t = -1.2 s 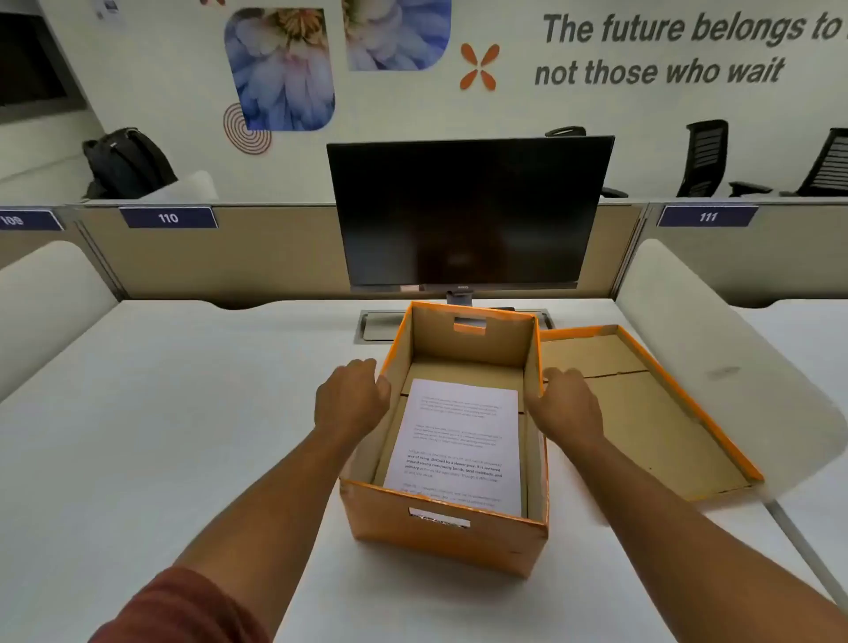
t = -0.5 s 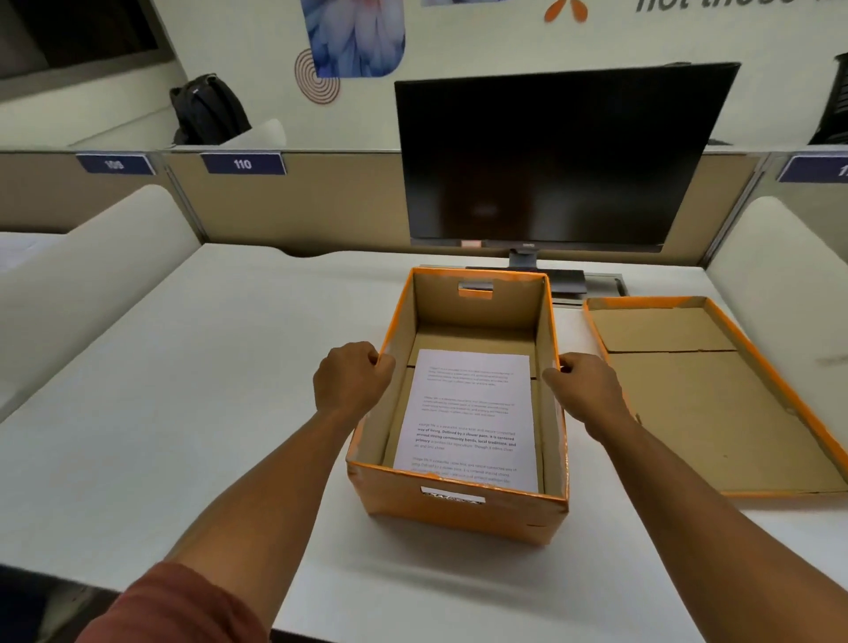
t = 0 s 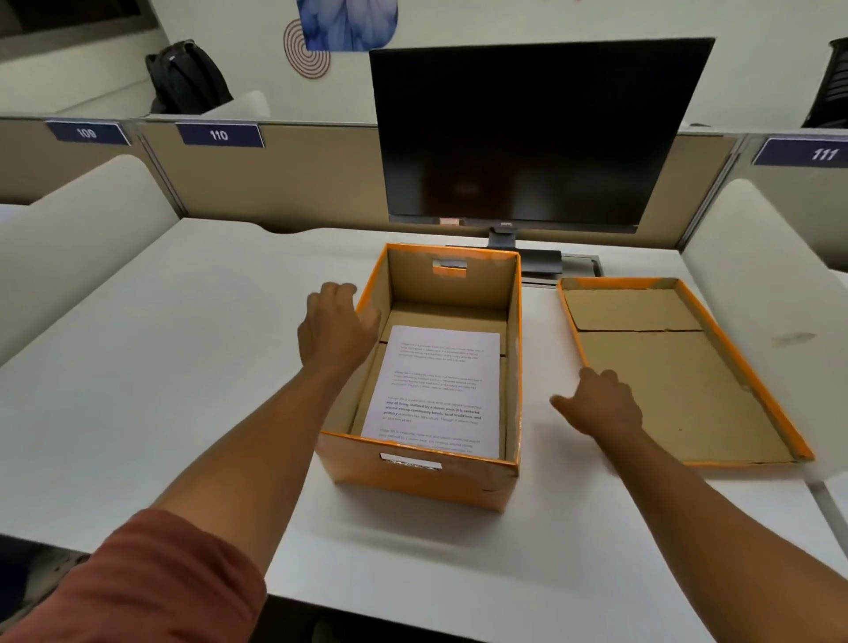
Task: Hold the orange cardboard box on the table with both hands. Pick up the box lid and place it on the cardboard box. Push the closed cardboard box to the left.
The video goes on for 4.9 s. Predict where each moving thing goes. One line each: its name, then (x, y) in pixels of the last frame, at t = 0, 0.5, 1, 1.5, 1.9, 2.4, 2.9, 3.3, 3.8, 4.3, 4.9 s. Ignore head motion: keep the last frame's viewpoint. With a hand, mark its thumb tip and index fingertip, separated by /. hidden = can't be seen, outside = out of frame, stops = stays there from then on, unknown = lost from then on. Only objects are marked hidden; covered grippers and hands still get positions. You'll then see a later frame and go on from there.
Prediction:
orange box lid: (669, 369) (682, 371) (618, 251) (454, 167) (375, 262) (398, 344) (413, 354) (415, 346) (430, 341) (439, 350) (438, 347)
left hand: (371, 302)/(353, 290) (412, 324)/(403, 312) (401, 319)/(402, 307) (332, 316)/(355, 335) (265, 323)/(299, 338) (309, 356)/(322, 376) (334, 362)/(340, 380) (341, 353)/(342, 374) (360, 304)/(349, 292) (387, 276)/(374, 262) (375, 285)/(363, 280)
right hand: (553, 396)/(583, 383) (624, 415)/(620, 412) (619, 326)/(634, 306) (566, 241)/(579, 198) (522, 337)/(516, 311) (520, 398)/(503, 422) (517, 401)/(515, 425) (526, 394)/(522, 411) (492, 317)/(509, 302) (498, 285)/(498, 290) (520, 283)/(523, 282)

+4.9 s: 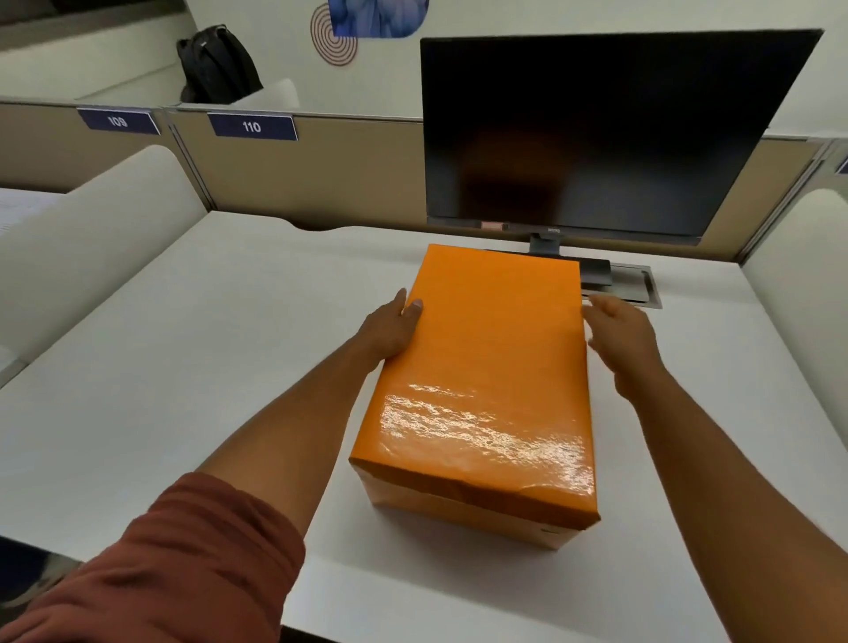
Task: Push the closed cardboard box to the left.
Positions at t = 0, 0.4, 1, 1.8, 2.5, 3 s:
orange cardboard box: (466, 510) (470, 510) (353, 432) (132, 348) (97, 331) (99, 332)
orange box lid: (490, 371) (490, 370) (376, 306) (161, 249) (121, 242) (110, 239)
left hand: (421, 298)/(405, 290) (404, 348)/(398, 383) (289, 298)/(296, 326) (89, 239)/(106, 259) (85, 239)/(73, 228) (100, 253)/(95, 247)
right hand: (585, 304)/(584, 301) (569, 358)/(567, 375) (442, 309)/(448, 316) (209, 248)/(231, 256) (164, 239)/(201, 237) (165, 246)/(208, 241)

